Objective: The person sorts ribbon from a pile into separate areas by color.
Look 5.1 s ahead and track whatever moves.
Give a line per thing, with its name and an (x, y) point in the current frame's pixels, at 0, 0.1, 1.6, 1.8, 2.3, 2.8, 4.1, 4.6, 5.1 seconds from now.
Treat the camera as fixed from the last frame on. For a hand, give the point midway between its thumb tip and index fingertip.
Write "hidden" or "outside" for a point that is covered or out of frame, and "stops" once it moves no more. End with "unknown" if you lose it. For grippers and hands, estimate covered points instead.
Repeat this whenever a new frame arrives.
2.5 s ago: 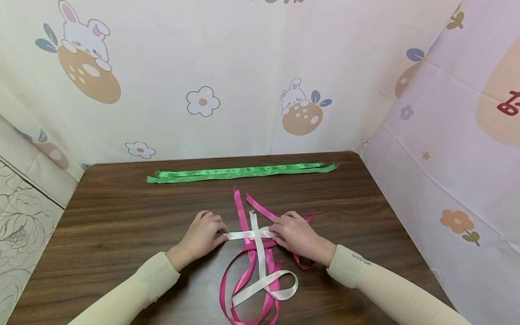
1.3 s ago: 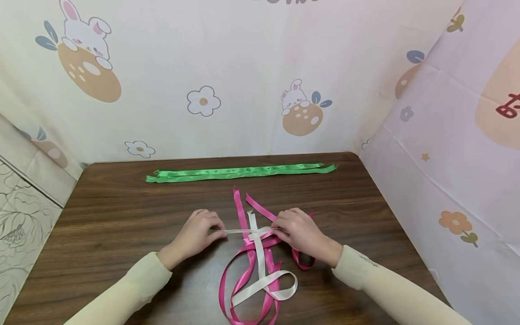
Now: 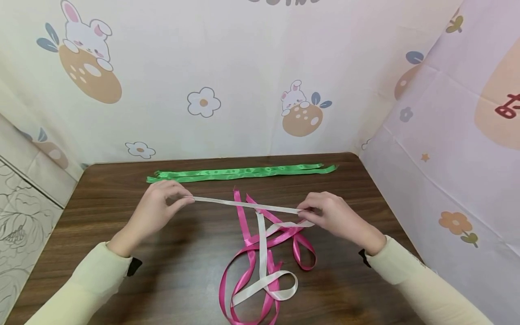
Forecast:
white satin ribbon: (272, 208) (268, 206) (248, 181) (247, 181) (247, 183) (248, 181) (248, 184) stops
left hand: (199, 202) (197, 200) (178, 183) (179, 183) (181, 185) (181, 183) (179, 188) stops
right hand: (307, 217) (309, 216) (332, 179) stops

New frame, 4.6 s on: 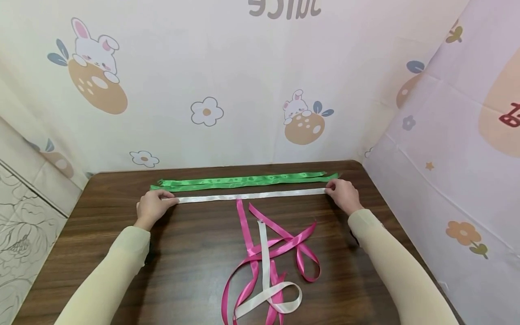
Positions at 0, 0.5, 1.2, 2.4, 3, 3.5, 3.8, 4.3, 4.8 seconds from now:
pink satin ribbon: (295, 241) (295, 241) (295, 241) (295, 241) (295, 241) (295, 241) (285, 234) (279, 234) (272, 234)
left hand: (181, 199) (180, 199) (173, 199) (196, 195) (241, 219) (257, 237) (260, 241) (258, 245) (241, 253)
right hand: (335, 190) (338, 188) (339, 189) (330, 190) (308, 223) (292, 247) (289, 255) (286, 268) (281, 266)

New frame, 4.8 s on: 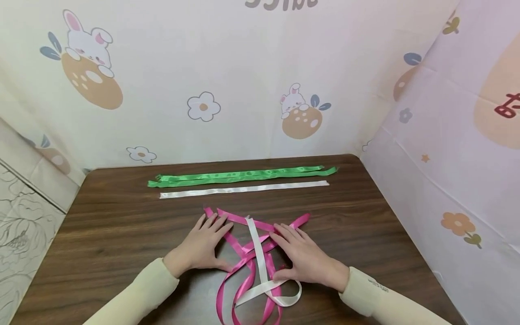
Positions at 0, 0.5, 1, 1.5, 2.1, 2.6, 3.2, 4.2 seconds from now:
white satin ribbon: (266, 285) (265, 285) (267, 289) (273, 289) (275, 285) (275, 284) (286, 266) (279, 210)
left hand: (240, 246) (228, 256) (227, 257) (251, 251) (270, 247) (265, 245) (249, 230) (202, 204)
right hand: (279, 258) (284, 286) (285, 268) (291, 251) (294, 243) (293, 241) (292, 236) (314, 215)

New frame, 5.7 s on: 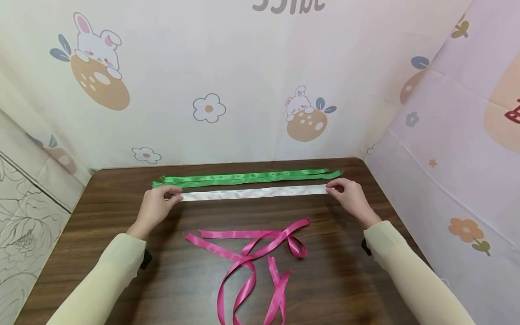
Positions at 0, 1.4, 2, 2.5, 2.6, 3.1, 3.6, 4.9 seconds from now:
left hand: (188, 195) (190, 198) (188, 197) (185, 194) (187, 193) (197, 196) (204, 202) (217, 226)
right hand: (336, 189) (327, 192) (329, 191) (330, 186) (329, 186) (320, 192) (314, 199) (293, 218)

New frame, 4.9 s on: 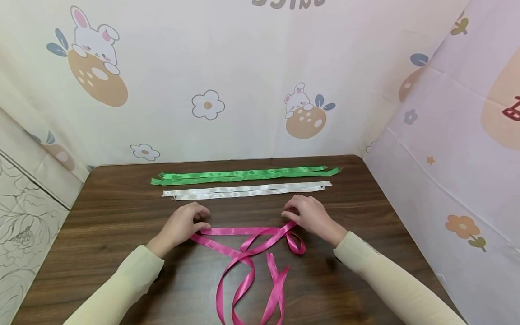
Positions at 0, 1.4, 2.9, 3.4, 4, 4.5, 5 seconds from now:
pink satin ribbon: (268, 231) (269, 226) (277, 211) (262, 203) (252, 204) stops
left hand: (216, 223) (221, 218) (195, 205) (184, 204) (178, 206) (177, 208) (176, 210)
right hand: (291, 215) (280, 229) (312, 214) (328, 203) (340, 201) stops

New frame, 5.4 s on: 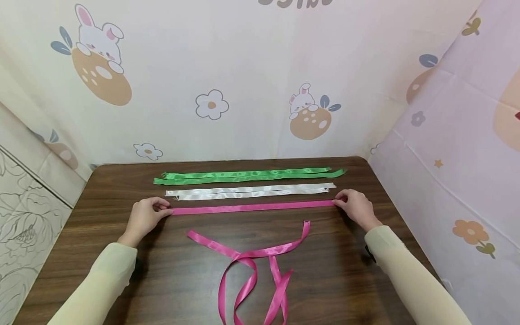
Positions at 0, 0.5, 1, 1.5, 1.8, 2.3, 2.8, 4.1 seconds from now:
right hand: (343, 201) (346, 201) (346, 200) (349, 198) (354, 194) (341, 194) (314, 214) (272, 257)

